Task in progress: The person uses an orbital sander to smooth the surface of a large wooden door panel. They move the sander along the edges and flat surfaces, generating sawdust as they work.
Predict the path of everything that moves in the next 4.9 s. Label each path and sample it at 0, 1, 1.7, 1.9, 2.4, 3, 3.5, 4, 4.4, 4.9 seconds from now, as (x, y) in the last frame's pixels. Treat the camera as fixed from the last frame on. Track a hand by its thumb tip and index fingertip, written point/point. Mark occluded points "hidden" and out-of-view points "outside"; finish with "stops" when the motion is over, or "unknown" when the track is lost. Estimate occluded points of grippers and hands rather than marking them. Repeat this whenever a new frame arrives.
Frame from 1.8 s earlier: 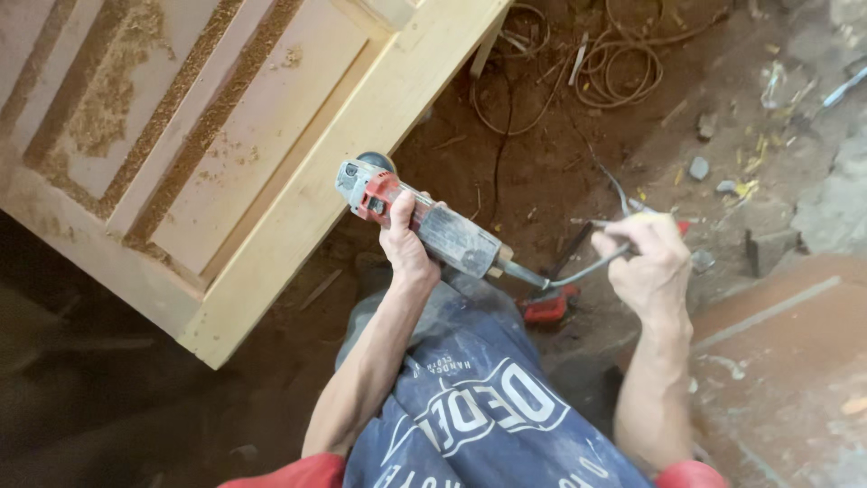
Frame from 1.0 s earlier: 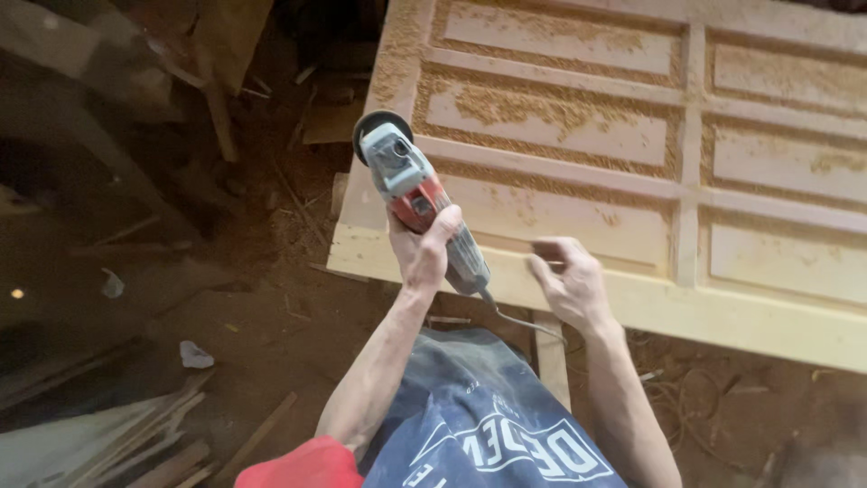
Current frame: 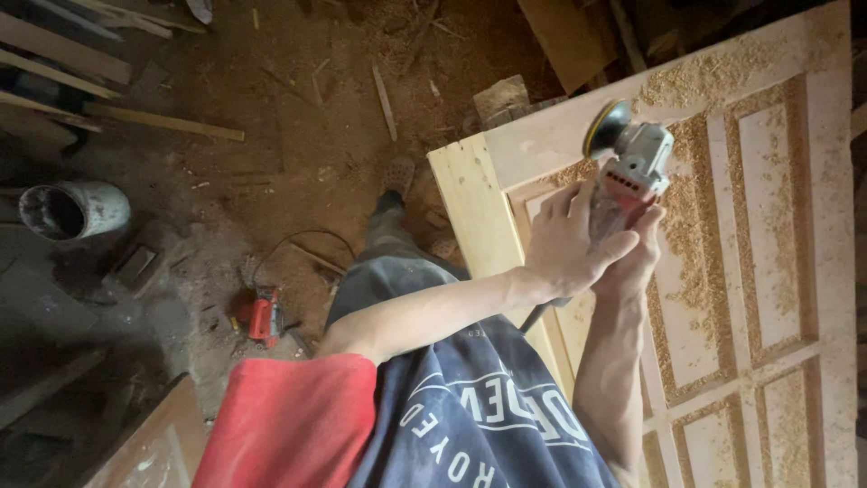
grey and red corded sander: (623, 187) (606, 143) outside outside outside outside outside outside outside outside
left hand: (634, 242)/(586, 179) (598, 178)/(581, 150) (725, 28)/outside (726, 25)/outside (726, 17)/outside outside outside outside outside outside
right hand: (665, 212)/(620, 176) (579, 137)/(610, 123) outside outside outside outside outside outside outside outside

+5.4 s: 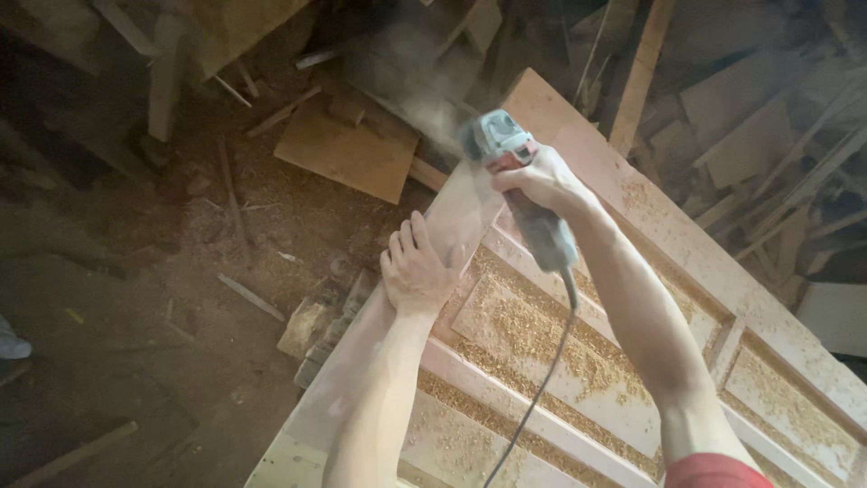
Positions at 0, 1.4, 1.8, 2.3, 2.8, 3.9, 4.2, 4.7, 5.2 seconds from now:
grey and red corded sander: (524, 187) (544, 233) (594, 186) (541, 242) (566, 164) (586, 149) (580, 131) (587, 128) (641, 185)
left hand: (458, 248)/(413, 214) (465, 254)/(421, 216) (466, 257)/(423, 218) (459, 261)/(422, 221) (459, 261)/(423, 224) (478, 273)/(446, 221) (484, 271)/(450, 219) (491, 268)/(458, 219) (498, 269)/(466, 220)
right hand: (500, 186)/(496, 170) (524, 234)/(522, 213) (569, 178)/(569, 165) (520, 245)/(529, 220) (549, 139)/(555, 143) (570, 121)/(576, 125) (566, 104)/(571, 107) (573, 97)/(577, 100) (633, 159)/(634, 163)

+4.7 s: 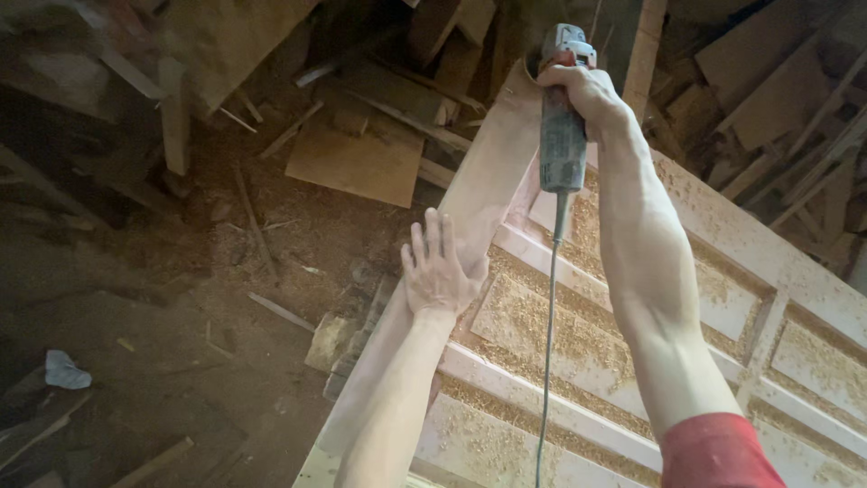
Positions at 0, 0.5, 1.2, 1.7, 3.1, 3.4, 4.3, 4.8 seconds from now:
grey and red corded sander: (564, 106) (628, 158) (585, 117) (573, 111) (567, 333) (521, 434) outside outside
left hand: (482, 259)/(442, 214) (489, 259)/(450, 213) (491, 258)/(454, 211) (497, 262)/(458, 215) (490, 262)/(472, 228) (499, 382)/(515, 381) outside outside
right hand: (544, 77)/(550, 79) (616, 133)/(620, 136) (571, 85)/(575, 88) (554, 81)/(559, 85) (615, 325)/(586, 305) (579, 456)/(570, 417) outside outside

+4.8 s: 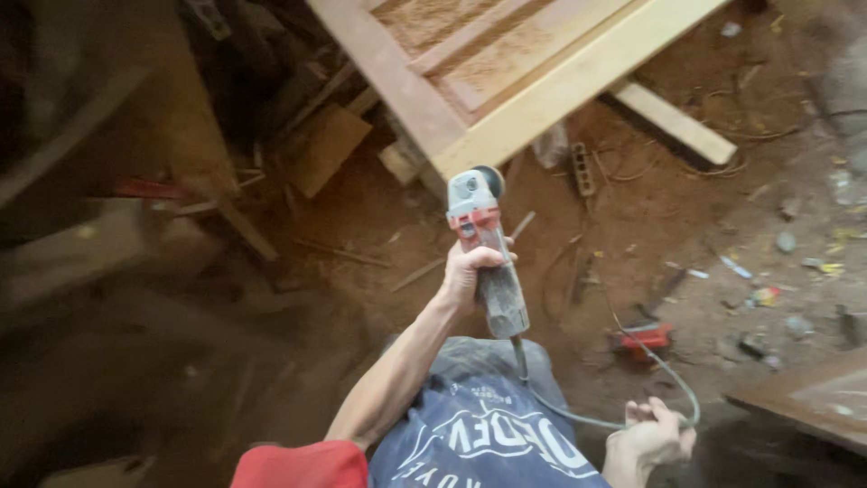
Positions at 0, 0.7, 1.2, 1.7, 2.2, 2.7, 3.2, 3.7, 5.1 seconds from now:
grey and red corded sander: (485, 249) (286, 206) (306, 132) (369, 84) (374, 18) outside outside outside outside
left hand: (496, 256)/(507, 237) (293, 218)/(306, 198) (295, 145)/(316, 115) (366, 132)/(364, 90) (376, 39)/(367, 37) (369, 46)/(370, 53) (366, 39)/(365, 51) (367, 40)/(366, 50) (344, 26)/(343, 29)
right hand: (661, 403)/(672, 411) (325, 232)/(341, 221) (320, 129)/(326, 131) (370, 71)/(376, 83) (362, 24)/(378, 29) outside outside outside outside

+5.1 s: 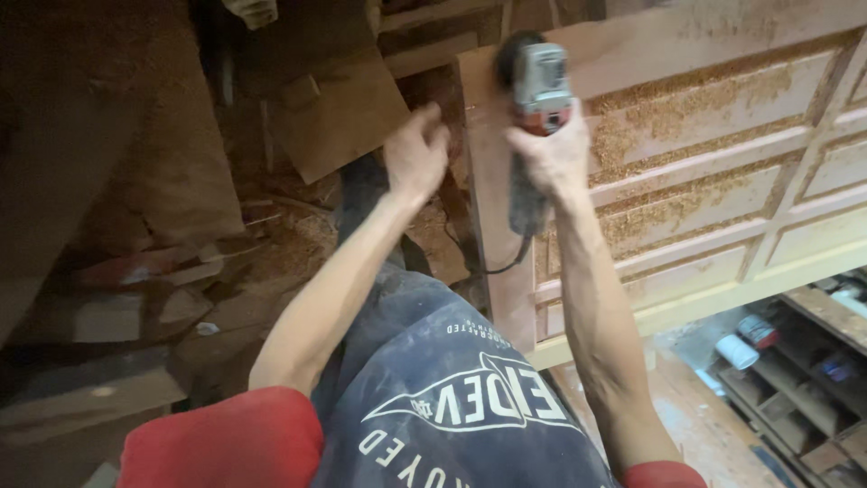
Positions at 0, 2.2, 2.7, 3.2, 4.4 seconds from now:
grey and red corded sander: (536, 129) (504, 117) (498, 115) (501, 101) (467, 151)
right hand: (512, 135)/(542, 101) (488, 114)/(519, 96) (483, 111)/(514, 94) (483, 101)/(520, 78) (455, 140)/(484, 138)

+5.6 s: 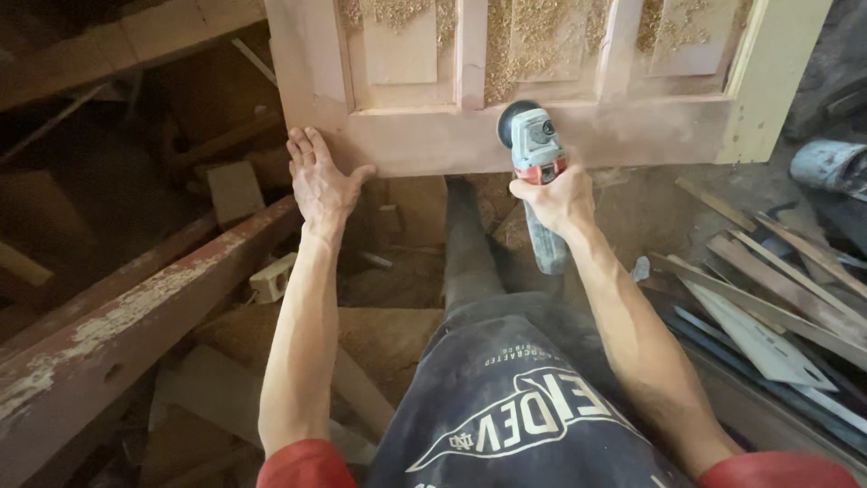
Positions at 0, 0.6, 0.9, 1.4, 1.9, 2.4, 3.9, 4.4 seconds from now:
grey and red corded sander: (539, 179) (471, 145) (555, 137) (628, 97) (609, 98) (630, 100) (437, 180) (411, 177)
left hand: (373, 169)/(304, 129) (372, 165)/(285, 121) (381, 168)/(298, 130) (474, 139)/(418, 91) (489, 144)/(429, 101) (478, 168)/(415, 140) (382, 152)/(369, 118) (391, 130)/(380, 99)
right hand: (511, 184)/(536, 163) (456, 155)/(484, 122) (540, 143)/(561, 130) (612, 97)/(620, 89) (593, 107)/(607, 87) (620, 108)/(632, 86) (414, 192)/(438, 161) (395, 189)/(411, 159)

